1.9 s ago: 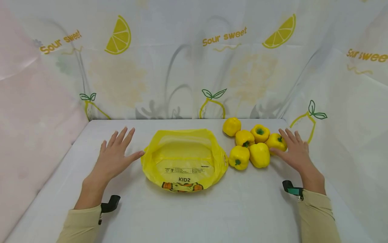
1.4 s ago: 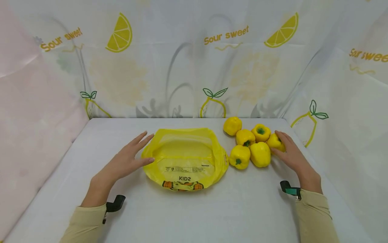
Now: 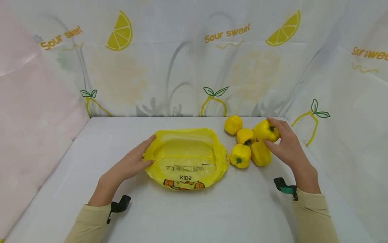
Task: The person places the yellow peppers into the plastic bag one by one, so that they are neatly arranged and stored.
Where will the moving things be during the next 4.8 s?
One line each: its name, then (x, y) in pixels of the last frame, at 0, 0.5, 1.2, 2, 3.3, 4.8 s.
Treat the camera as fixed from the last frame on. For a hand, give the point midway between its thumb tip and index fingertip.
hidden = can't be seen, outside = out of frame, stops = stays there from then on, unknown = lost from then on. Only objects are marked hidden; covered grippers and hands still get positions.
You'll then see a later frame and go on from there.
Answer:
yellow bell pepper: (266, 132) (236, 138) (199, 144) (172, 145) stops
right hand: (263, 130) (232, 137) (194, 143) (168, 144) (186, 142) (235, 155)

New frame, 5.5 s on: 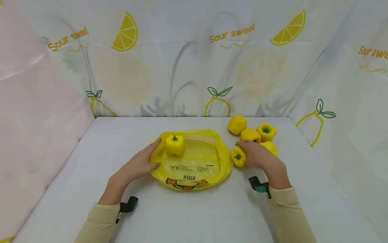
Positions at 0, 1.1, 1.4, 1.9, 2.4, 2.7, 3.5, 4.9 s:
yellow bell pepper: (240, 156) (219, 138) (206, 142) (196, 143) stops
right hand: (237, 154) (216, 136) (203, 141) (193, 142) (192, 142) (192, 142) (214, 127) (239, 140)

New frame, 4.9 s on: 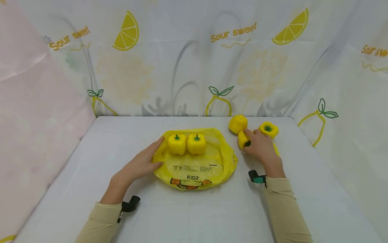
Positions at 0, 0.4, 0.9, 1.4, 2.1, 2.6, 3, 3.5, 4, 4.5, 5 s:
yellow bell pepper: (245, 139) (244, 139) (241, 136) (238, 134) (217, 142) (213, 143) stops
yellow bell pepper: (276, 150) (276, 150) (276, 150) (276, 150) (276, 150) (276, 150) (276, 150) (276, 150) (276, 150) (263, 152) (253, 142)
right hand: (241, 140) (238, 138) (237, 135) (237, 131) (214, 141) (210, 142) (207, 145) (212, 141) (250, 142) (256, 147) (251, 139)

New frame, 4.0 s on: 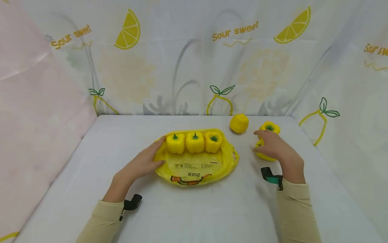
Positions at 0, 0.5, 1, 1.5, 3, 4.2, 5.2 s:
yellow bell pepper: (265, 151) (265, 151) (255, 141) (234, 134) (173, 159) stops
right hand: (251, 141) (257, 146) (253, 138) (233, 134) (173, 164) (223, 125) (264, 131)

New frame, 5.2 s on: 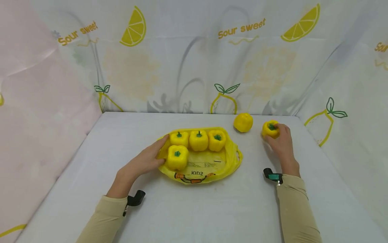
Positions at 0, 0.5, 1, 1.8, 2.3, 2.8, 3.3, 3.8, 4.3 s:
yellow bell pepper: (271, 130) (266, 133) (253, 124) (220, 137) (199, 157) (194, 167) (195, 167) stops
right hand: (268, 131) (265, 132) (250, 126) (217, 140) (200, 158) (197, 165) (192, 166) (193, 158) (207, 144)

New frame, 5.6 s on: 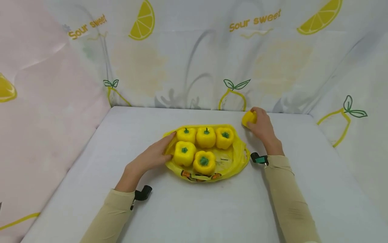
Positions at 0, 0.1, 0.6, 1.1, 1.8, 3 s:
yellow bell pepper: (249, 119) (250, 121) (252, 133) (259, 143) (256, 136) (228, 155)
right hand: (248, 117) (250, 118) (251, 130) (258, 141) (252, 136) (226, 160)

